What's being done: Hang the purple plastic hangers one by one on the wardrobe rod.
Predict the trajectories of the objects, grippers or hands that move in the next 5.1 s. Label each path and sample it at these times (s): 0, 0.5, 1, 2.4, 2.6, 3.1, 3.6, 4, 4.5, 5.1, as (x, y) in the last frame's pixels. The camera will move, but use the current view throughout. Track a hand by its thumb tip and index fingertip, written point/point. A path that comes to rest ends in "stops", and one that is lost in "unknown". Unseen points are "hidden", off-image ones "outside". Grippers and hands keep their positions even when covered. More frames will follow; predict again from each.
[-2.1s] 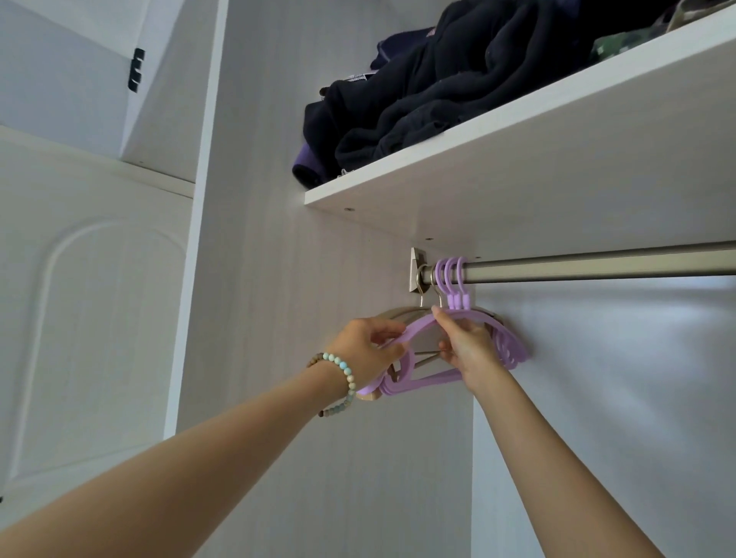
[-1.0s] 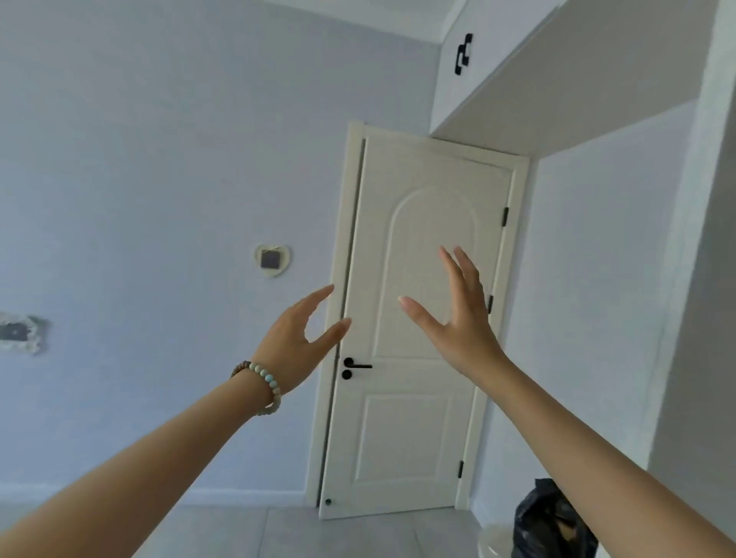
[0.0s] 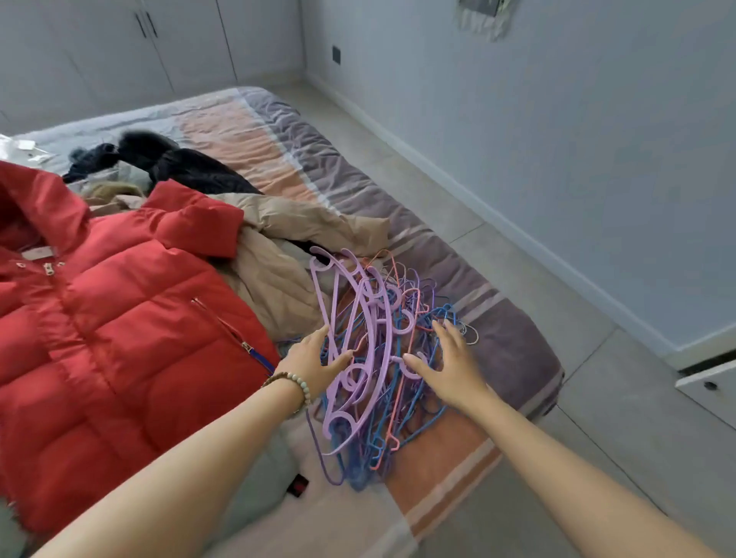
left hand: (352, 350)/(327, 321) (342, 388)/(325, 379) (348, 405)/(348, 399) unknown
right hand: (404, 353)/(433, 317) (376, 381)/(386, 384) (394, 393)/(391, 388) unknown

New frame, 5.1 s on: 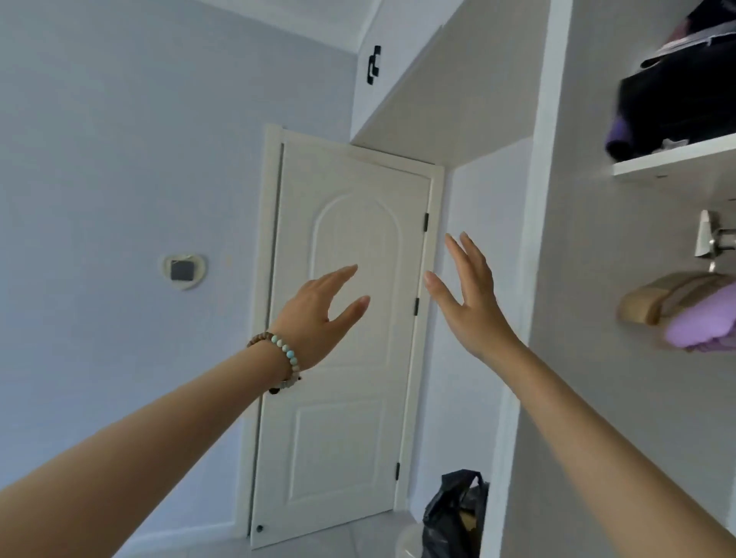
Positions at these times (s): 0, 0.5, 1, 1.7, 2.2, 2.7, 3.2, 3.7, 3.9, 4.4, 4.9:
purple plastic hanger: hidden outside outside outside outside outside outside outside (32, 450) (257, 381) (297, 361)
left hand: (367, 296)/(357, 260) outside outside outside outside outside outside outside outside (128, 356)/(141, 370) (178, 338)/(188, 347)
right hand: (427, 270)/(446, 230) outside outside outside outside outside outside outside outside (246, 307)/(241, 323) (283, 291)/(282, 299)

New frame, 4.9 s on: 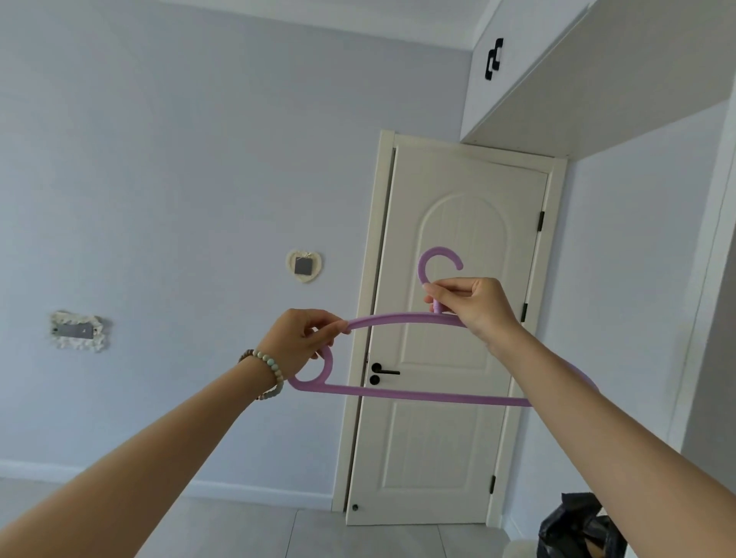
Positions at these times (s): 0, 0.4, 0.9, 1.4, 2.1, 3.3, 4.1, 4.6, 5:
purple plastic hanger: (437, 351) (429, 317) (703, 293) outside outside hidden hidden hidden hidden
left hand: (343, 320)/(349, 329) (335, 293)/(343, 302) (533, 254)/(536, 271) outside outside (422, 294)/(408, 262) outside outside outside
right hand: (427, 286)/(426, 294) (432, 266)/(438, 255) (589, 244)/(571, 249) outside outside (492, 280)/(526, 238) outside/(9, 551) outside outside

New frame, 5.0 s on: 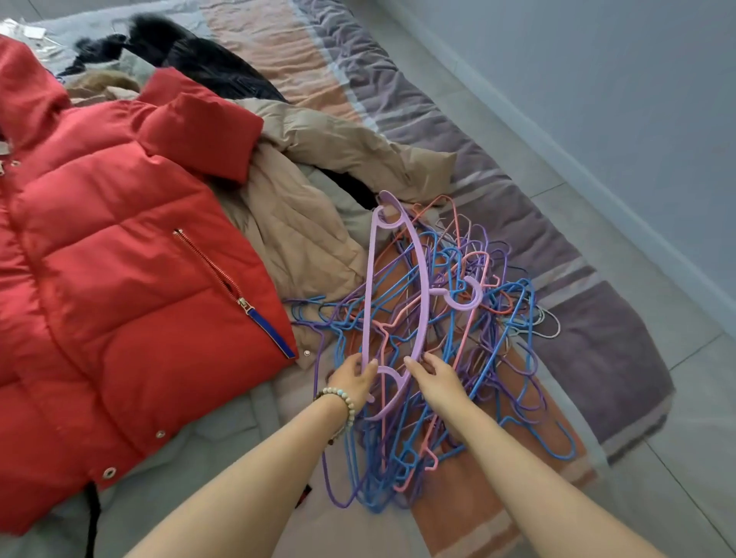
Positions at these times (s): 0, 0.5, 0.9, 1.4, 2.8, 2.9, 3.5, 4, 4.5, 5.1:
purple plastic hanger: (399, 301) (463, 242) hidden hidden hidden hidden hidden hidden hidden hidden
left hand: (376, 357)/(366, 353) (417, 326)/(420, 320) outside/(679, 87) unknown
right hand: (407, 355)/(414, 354) (453, 331)/(453, 318) unknown

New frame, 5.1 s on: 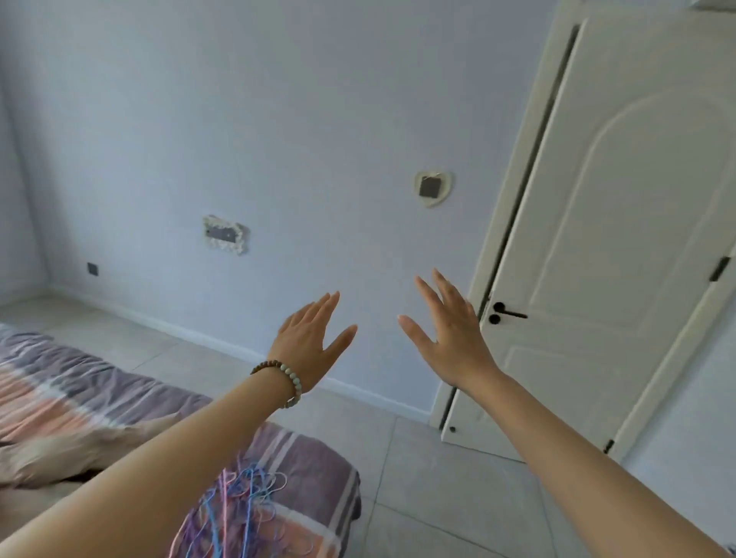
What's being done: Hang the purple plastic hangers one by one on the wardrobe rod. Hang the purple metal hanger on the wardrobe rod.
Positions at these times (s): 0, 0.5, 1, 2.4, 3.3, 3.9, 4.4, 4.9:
purple metal hanger: hidden outside outside (278, 368) hidden hidden hidden hidden
left hand: (353, 324)/(337, 287) (159, 500)/(131, 485) outside (236, 378)/(244, 375) outside unknown
right hand: (402, 314)/(417, 274) (219, 477)/(232, 438) outside/(211, 549) (279, 369)/(277, 369) outside unknown

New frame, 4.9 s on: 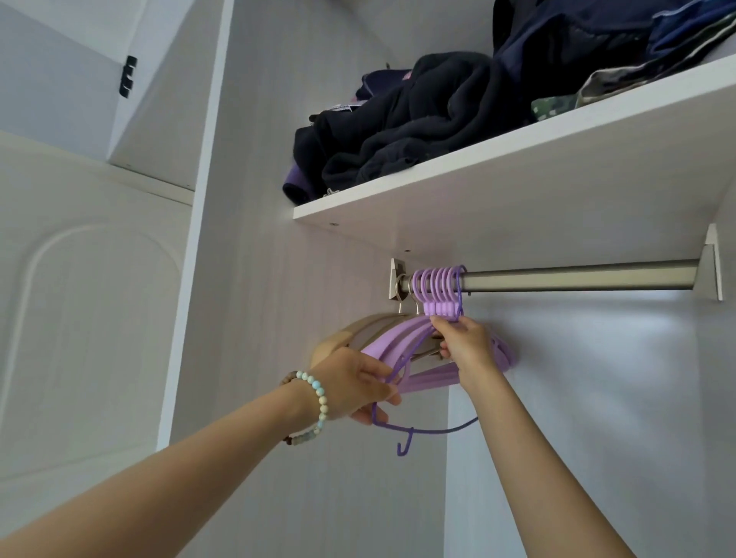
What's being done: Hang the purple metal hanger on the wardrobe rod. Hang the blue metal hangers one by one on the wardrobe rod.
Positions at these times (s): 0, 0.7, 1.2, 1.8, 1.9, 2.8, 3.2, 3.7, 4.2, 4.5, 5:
purple metal hanger: (443, 370) (426, 381) stops
left hand: (393, 386)/(398, 380) (179, 387)/(196, 381) unknown
right hand: (435, 318)/(436, 319) (262, 339)/(334, 299) unknown

